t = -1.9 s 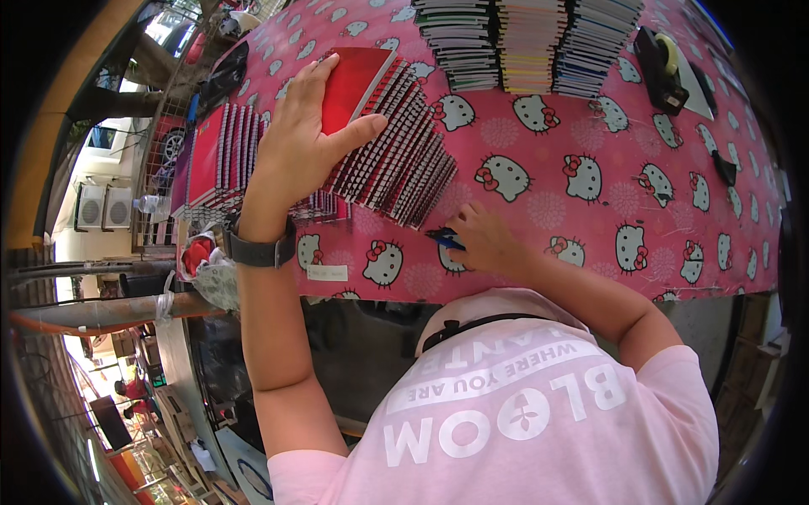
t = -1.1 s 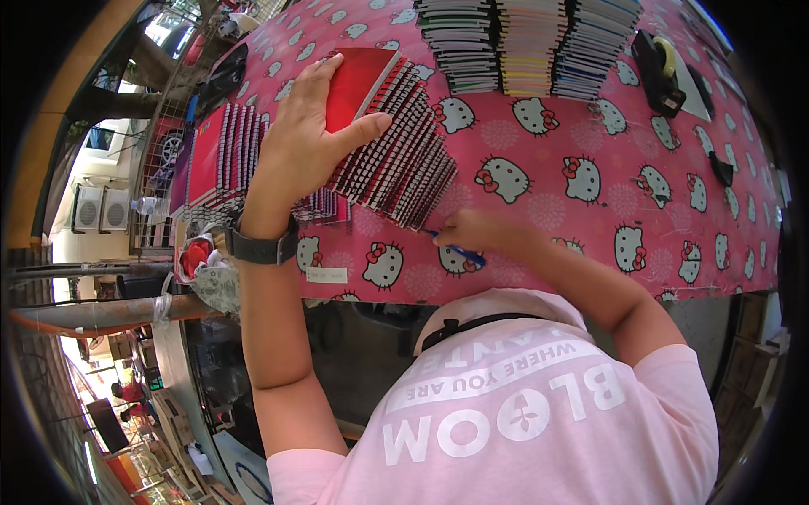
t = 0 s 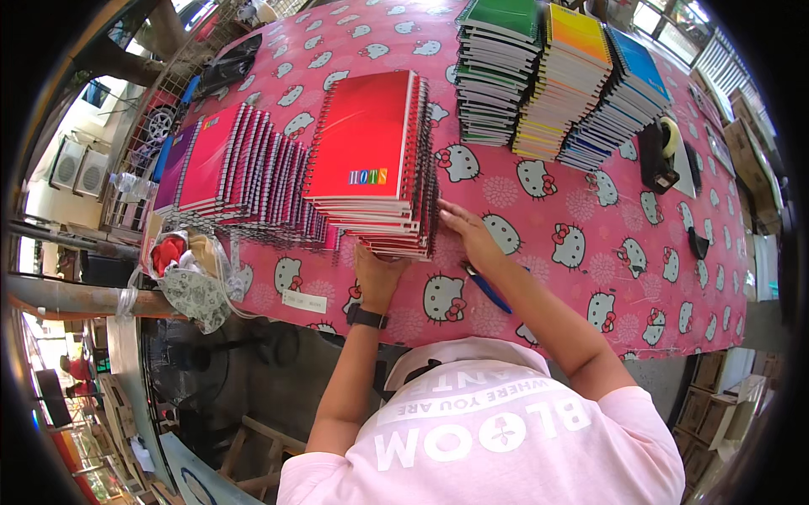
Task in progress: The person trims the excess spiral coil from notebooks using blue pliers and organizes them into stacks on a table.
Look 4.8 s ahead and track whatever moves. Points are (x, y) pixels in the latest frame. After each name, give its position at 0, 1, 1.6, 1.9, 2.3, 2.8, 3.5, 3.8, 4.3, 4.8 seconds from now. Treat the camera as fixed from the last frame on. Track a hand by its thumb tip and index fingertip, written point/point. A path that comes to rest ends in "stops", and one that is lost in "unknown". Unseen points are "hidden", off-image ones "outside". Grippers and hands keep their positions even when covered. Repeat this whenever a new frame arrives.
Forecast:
stack of red spiral notebooks: (375, 162) (410, 68) (425, 64) stops
stack of pink spiral notebooks: (249, 177) (249, 177) (249, 177) (249, 177) (245, 184) (250, 182) (274, 186) (307, 178) (299, 182) (312, 172)
blue pliers: (485, 285) (485, 285) (491, 285) (486, 277) (359, 163) (356, 172) (385, 179) (411, 183) (408, 188) (456, 205)
left hand: (411, 257)/(376, 233) (416, 155)/(398, 133) (395, 227)/(390, 215) (337, 277)/(325, 269) (347, 243)/(302, 236) (352, 240)/(291, 238) (363, 245)/(313, 238) (378, 247)/(319, 227) (361, 262)/(309, 215) (347, 245)/(326, 215)
right hand: (442, 212)/(434, 199) (453, 129)/(438, 123) (491, 288)/(505, 244) (489, 298)/(492, 259) (358, 175)/(353, 164) (351, 183)/(341, 172) (377, 189)/(368, 176) (401, 189)/(390, 173) (394, 190)/(383, 170) (409, 204)/(399, 173)

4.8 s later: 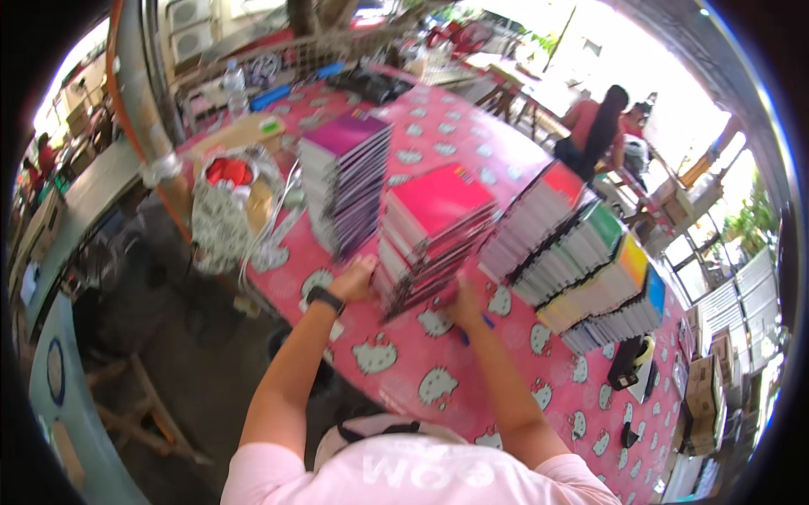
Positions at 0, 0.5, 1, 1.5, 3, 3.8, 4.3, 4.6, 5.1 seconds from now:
stack of pink spiral notebooks: (432, 237) (410, 239) (423, 238) stops
blue pliers: (470, 324) (447, 319) (459, 321) (466, 321) (438, 275) (444, 280) (438, 287) (438, 285) (436, 295)
bunch of dark coil offcuts: hidden hidden hidden hidden (383, 258) (380, 265) (383, 267) (387, 267) (389, 278)
left hand: (369, 300)/(370, 267) (361, 303)/(371, 280) (379, 296)/(378, 278) (371, 324)/(364, 296) (406, 258)/(391, 255) (405, 265)/(390, 263) (402, 265)/(388, 259) (407, 269)/(393, 260) (407, 278)/(393, 266)
right hand: (434, 303)/(444, 276) (422, 293)/(422, 278) (435, 297)/(439, 281) (448, 335)/(474, 304) (442, 296)/(460, 264) (446, 301)/(459, 275) (443, 310)/(455, 282) (446, 306)/(460, 276) (444, 312)/(455, 282)

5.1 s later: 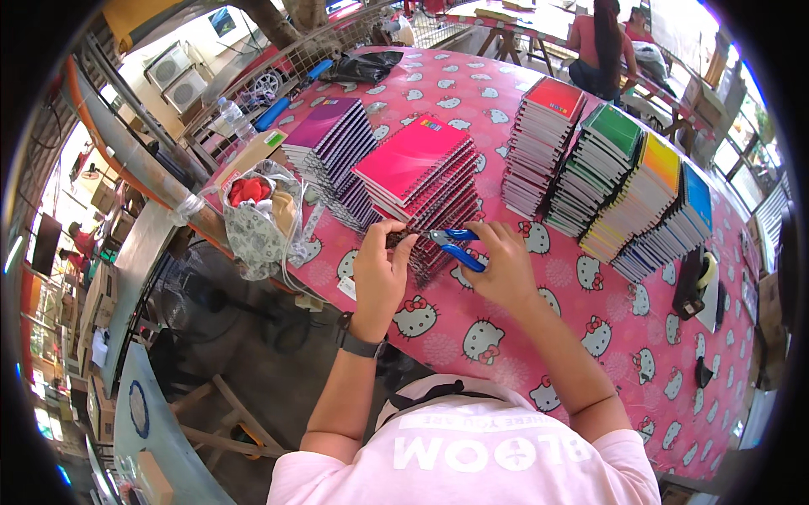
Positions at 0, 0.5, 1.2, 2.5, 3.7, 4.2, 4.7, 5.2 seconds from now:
blue pliers: (455, 245) (461, 245) (460, 247) (461, 252) (456, 254) (463, 258) (460, 260) (453, 263)
bunch of dark coil offcuts: (396, 239) (383, 240) (385, 244) (391, 246) (401, 251) (416, 258) (396, 260) (400, 260)
left hand: (413, 234)/(398, 225) (401, 231)/(393, 226) (408, 239)/(396, 237) (414, 246)/(401, 237) (419, 254)/(406, 243) (426, 262)/(415, 246) (412, 260)/(402, 251) (417, 257)/(414, 254)
right hand: (469, 262)/(472, 228) (465, 265)/(467, 237) (470, 265)/(471, 232) (465, 272)/(468, 244) (467, 268)/(469, 243) (475, 269)/(474, 246) (468, 275)/(472, 246) (464, 278)/(467, 252)

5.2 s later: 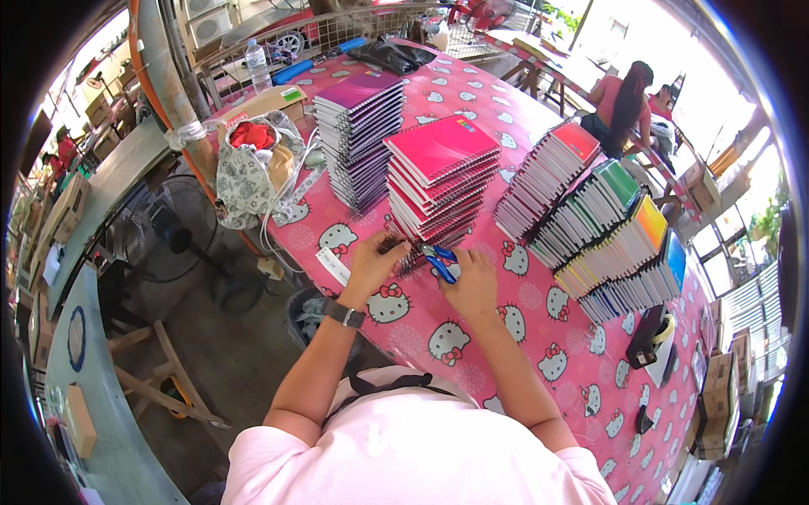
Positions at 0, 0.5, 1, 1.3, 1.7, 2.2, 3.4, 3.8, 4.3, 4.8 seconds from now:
bunch of dark coil offcuts: (391, 244) (401, 248) (402, 252) (401, 252) (393, 254) (394, 252) (404, 258) (389, 257) stops
left hand: (409, 244)/(404, 241) (414, 253)/(405, 241) (415, 257)/(406, 247) (412, 257)/(405, 245) (411, 255)/(406, 251) (410, 253)/(407, 249) (414, 262)/(404, 250) (406, 259)/(401, 256) stops
right hand: (446, 277)/(455, 253) (454, 279)/(464, 257) (451, 282)/(457, 262) (458, 281)/(465, 258) (450, 282)/(458, 253) (450, 277)/(456, 254) (448, 287)/(455, 264) (446, 286)/(454, 266) (446, 290)/(453, 266) (443, 289)/(449, 272)

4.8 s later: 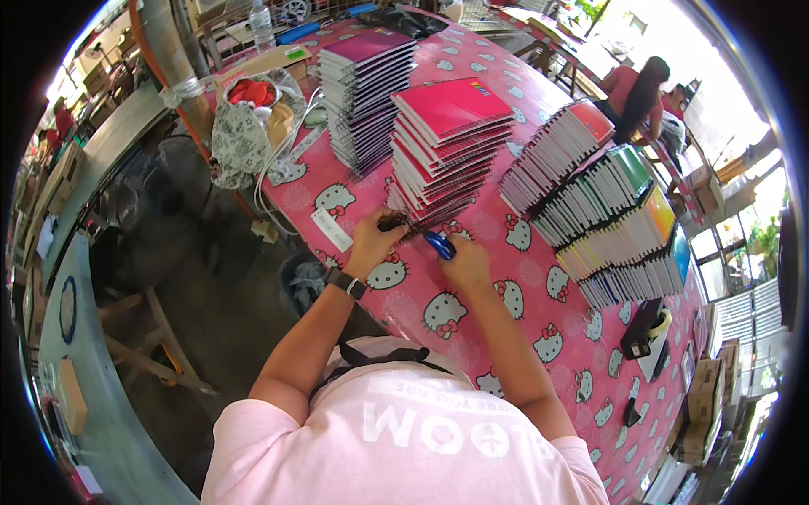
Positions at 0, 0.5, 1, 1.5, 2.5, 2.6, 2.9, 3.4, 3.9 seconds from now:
blue pliers: (437, 242) (483, 259) (450, 251) (444, 246) (445, 247) (445, 247) (436, 245) stops
bunch of dark coil offcuts: (392, 222) (267, 261) hidden hidden hidden hidden hidden hidden hidden
left hand: (405, 228)/(398, 220) (282, 261)/(260, 259) (402, 242)/(397, 228) (410, 238)/(407, 228) (405, 233)/(401, 226) (405, 235)/(401, 227) (407, 236)/(403, 229) stops
right hand: (441, 257)/(448, 240) (472, 267)/(484, 256) (451, 263)/(459, 243) (450, 261)/(456, 235) (447, 261)/(455, 239) (447, 260)/(455, 237) (443, 261)/(450, 244) stops

